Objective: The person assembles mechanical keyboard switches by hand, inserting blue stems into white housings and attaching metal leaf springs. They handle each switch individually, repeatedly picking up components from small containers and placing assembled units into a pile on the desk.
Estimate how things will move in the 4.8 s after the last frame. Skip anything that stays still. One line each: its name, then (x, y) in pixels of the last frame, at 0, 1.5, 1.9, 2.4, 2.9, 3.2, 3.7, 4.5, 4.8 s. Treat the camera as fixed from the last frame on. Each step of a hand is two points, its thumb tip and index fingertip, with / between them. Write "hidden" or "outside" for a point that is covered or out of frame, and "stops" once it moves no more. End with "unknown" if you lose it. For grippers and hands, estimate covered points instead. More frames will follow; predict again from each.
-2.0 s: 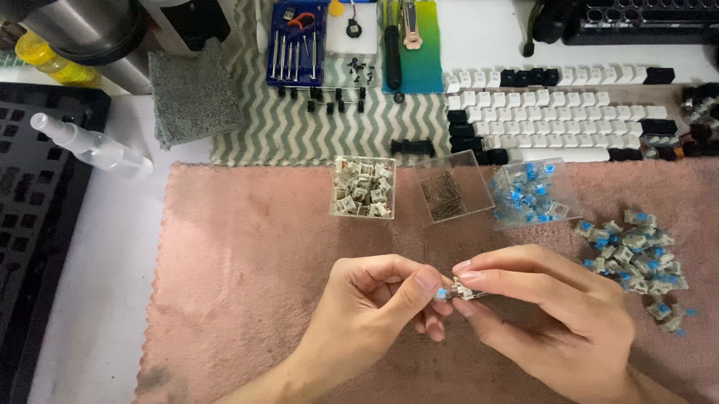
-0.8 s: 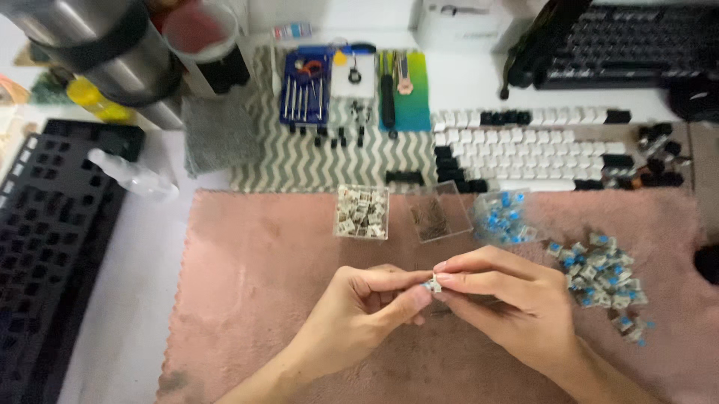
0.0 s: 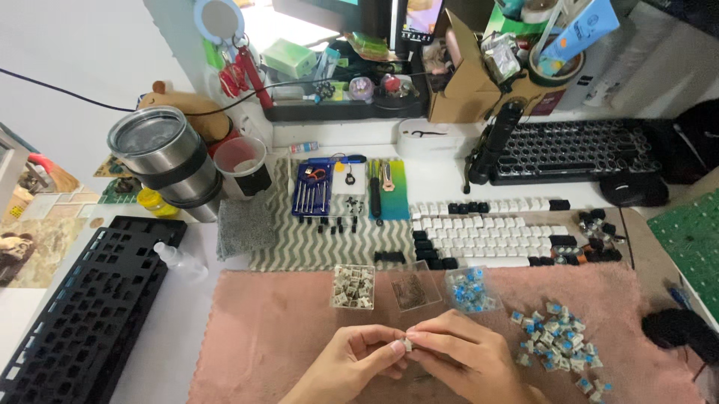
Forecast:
white keyboard switch with blue stem: (407, 346) (408, 348) (407, 352) (407, 358) (410, 353) (414, 352) (415, 352) (555, 334) (504, 378)
left hand: (404, 343)/(416, 344) (403, 354)/(418, 348) (407, 359)/(414, 352) (407, 366)/(416, 354) (406, 356)/(421, 349) (404, 357)/(416, 350) (406, 356)/(421, 347) (402, 361)/(405, 367) (420, 377)/(428, 374)
right hand: (414, 355)/(411, 339) (415, 354)/(407, 339) (413, 360)/(408, 344) (411, 364)/(409, 347) (415, 365)/(412, 341) (421, 358)/(415, 339) (421, 355)/(415, 338) (551, 347)/(560, 331) (502, 393)/(509, 377)

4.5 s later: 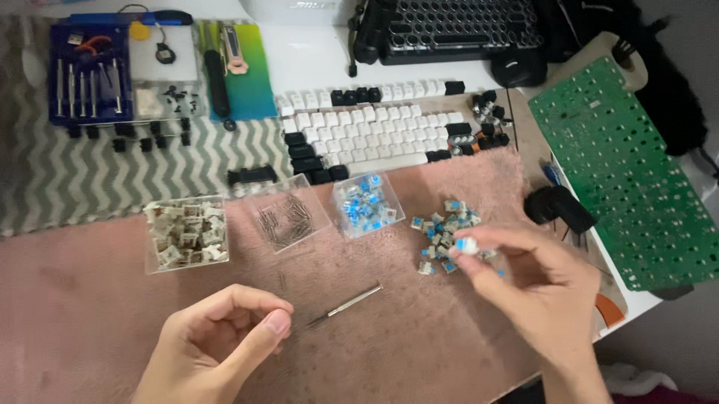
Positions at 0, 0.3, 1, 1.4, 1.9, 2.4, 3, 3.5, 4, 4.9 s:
white keyboard switch with blue stem: (465, 245) (413, 316) hidden hidden hidden hidden hidden hidden hidden hidden
blue switch stem: hidden hidden hidden hidden hidden (386, 191) hidden hidden hidden (289, 303)
left hand: (283, 317)/(289, 321) (306, 345)/(317, 337) (295, 329)/(303, 325) (290, 326)/(299, 324) (289, 335)/(300, 330) (288, 333)/(299, 328) (285, 336)/(298, 330) (286, 337)/(297, 331) (274, 339)/(314, 290) (277, 318)/(292, 293)
right hand: (460, 260)/(471, 241) (411, 332)/(421, 315) (470, 239)/(467, 218) (392, 203)/(385, 197) (369, 211)/(369, 213) (397, 196)/(390, 190) (389, 229)/(371, 208) (396, 232)/(407, 235) (319, 321)/(311, 318) (307, 305)/(297, 234)

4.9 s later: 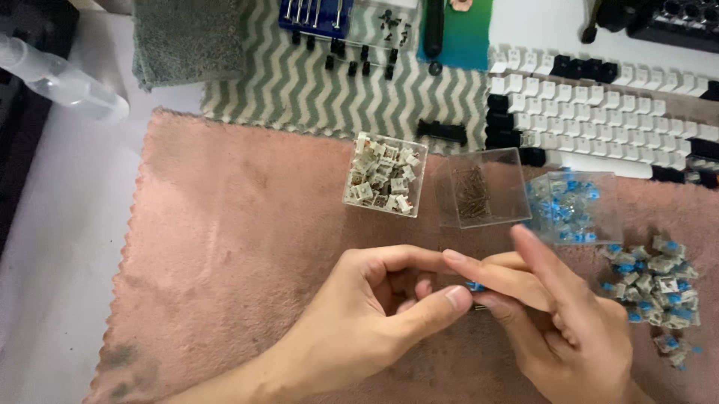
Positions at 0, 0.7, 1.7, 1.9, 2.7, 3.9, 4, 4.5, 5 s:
blue switch stem: (475, 286) (472, 289) (509, 276) (518, 272) (515, 296) (469, 307) (479, 303) (480, 298) (479, 294)
clear switch top housing: hidden hidden hidden hidden (451, 297) (467, 311) (469, 307) (467, 296) (479, 305)
left hand: (466, 298)/(475, 275) (467, 294)/(470, 298) (421, 260)/(449, 240) (404, 273)/(451, 237) (470, 336)/(476, 291) (477, 336)/(487, 282) (478, 335)/(481, 279) (470, 316)/(480, 268) (478, 328)/(501, 273)
right hand: (487, 294)/(524, 218) (482, 296)/(477, 282) (513, 282)/(500, 272) (530, 283)/(517, 265) (525, 308)/(508, 285) (480, 311)/(472, 301) (492, 308)/(482, 301) (492, 309)/(483, 293) (481, 311)/(485, 295)

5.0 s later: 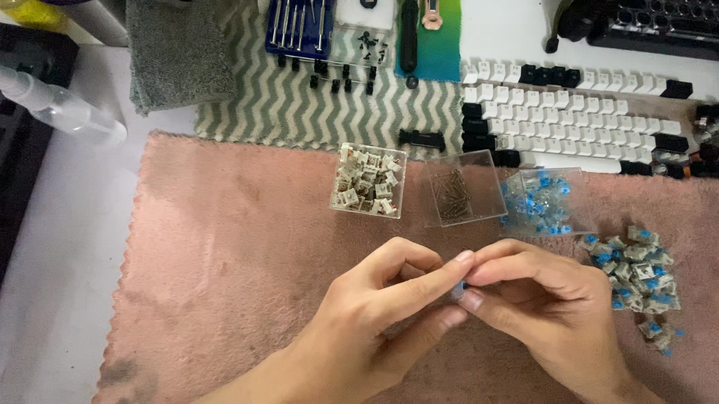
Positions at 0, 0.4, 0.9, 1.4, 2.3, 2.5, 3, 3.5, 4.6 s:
blue switch stem: (461, 286) (461, 286) (461, 299) (459, 285) (464, 282) (464, 282) (471, 279) (465, 298) (460, 303)
left hand: (458, 314)/(473, 260) (459, 306)/(457, 280) (463, 319)/(450, 287) (454, 298)/(458, 277) (457, 299)/(460, 274) (455, 296)/(458, 271) (454, 300)/(455, 261) (461, 305)/(464, 277) (454, 304)/(467, 287)
right hand: (464, 303)/(466, 286) (468, 302)/(472, 280) (466, 306)/(459, 296) (470, 289)/(465, 274) (475, 282)/(473, 277) (479, 282)/(475, 276) (488, 281)/(488, 274) (477, 299)/(463, 296) (471, 297)/(472, 318)

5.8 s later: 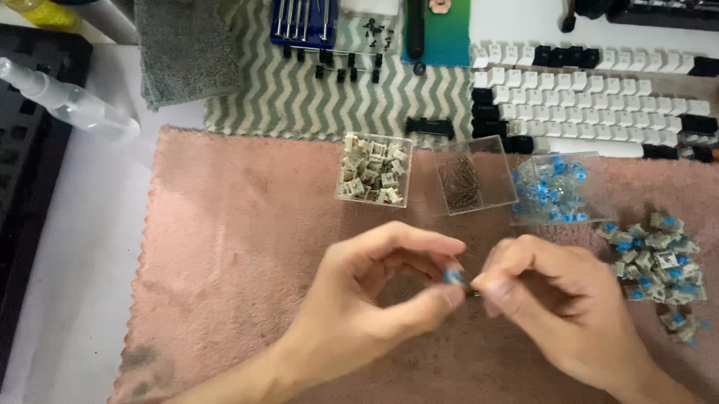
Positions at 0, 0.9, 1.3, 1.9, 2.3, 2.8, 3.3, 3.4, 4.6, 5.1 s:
blue switch stem: (452, 276) (460, 272) (462, 277) (466, 312) (464, 314) (452, 301) (449, 280) (448, 280) (444, 275) (450, 288)
clear switch top housing: (453, 276) (460, 272) (462, 278) (468, 312) (465, 314) (453, 299) (450, 280) (449, 280) (447, 275) (455, 289)
small metal spring: hidden (480, 277) (475, 279) (472, 287) (470, 293) (467, 301) (464, 284) (465, 283) (462, 276) (470, 291)
white switch bottom housing: hidden hidden hidden hidden hidden (522, 239) (509, 276) (508, 271) (497, 263) (488, 284)
left hand: (457, 295)/(462, 252) (459, 296)/(459, 239) (462, 299)/(459, 240) (454, 337)/(457, 301) (445, 342)/(458, 302) (442, 333)/(456, 284) (443, 307)/(452, 275) (444, 305)/(453, 274) (443, 302)/(446, 268) (451, 316)/(457, 278)
right hand: (486, 283)/(484, 304) (497, 283)/(510, 260) (486, 285)/(507, 260) (451, 192)/(439, 173) (389, 153)/(403, 149) (545, 250)/(522, 232) (520, 286)/(494, 249) (520, 286)/(499, 258) (516, 281)/(504, 257) (482, 294)/(496, 276)

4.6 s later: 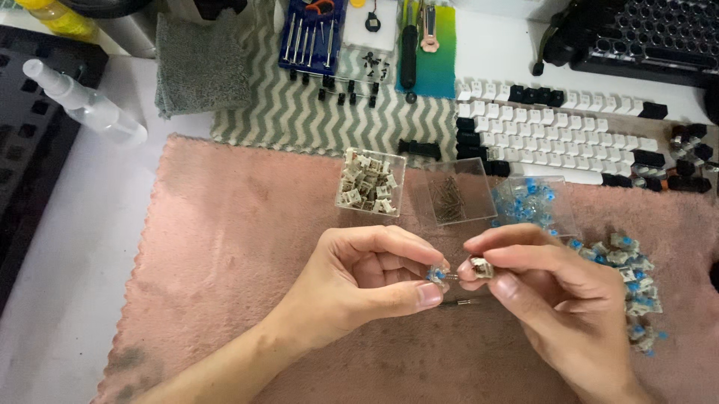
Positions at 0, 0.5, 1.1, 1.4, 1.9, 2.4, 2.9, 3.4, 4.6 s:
blue switch stem: (436, 275) (441, 286) (440, 291) (442, 293) (452, 285) (449, 283) (445, 313) (426, 285) (503, 392)
clear switch top housing: (438, 275) (445, 287) (446, 292) (448, 293) (456, 285) (453, 285) (451, 313) (431, 285) (509, 389)
white switch bottom housing: (481, 268) (473, 286) (457, 292) (458, 294) (463, 289) (461, 288) (460, 315) (438, 285) (519, 385)
left hand: (434, 299)/(438, 269) (442, 311)/(447, 277) (444, 311)/(452, 255) (446, 313)/(442, 263) (446, 303)/(451, 286) (452, 300)/(450, 287) (454, 334)/(463, 281) (440, 301)/(446, 243) (502, 392)/(507, 342)
right hand: (498, 284)/(487, 262) (468, 295)/(480, 277) (465, 299)/(467, 287) (466, 302)/(466, 288) (463, 296)/(472, 279) (470, 296)/(470, 284) (468, 325)/(466, 315) (453, 297)/(449, 279) (505, 397)/(508, 367)

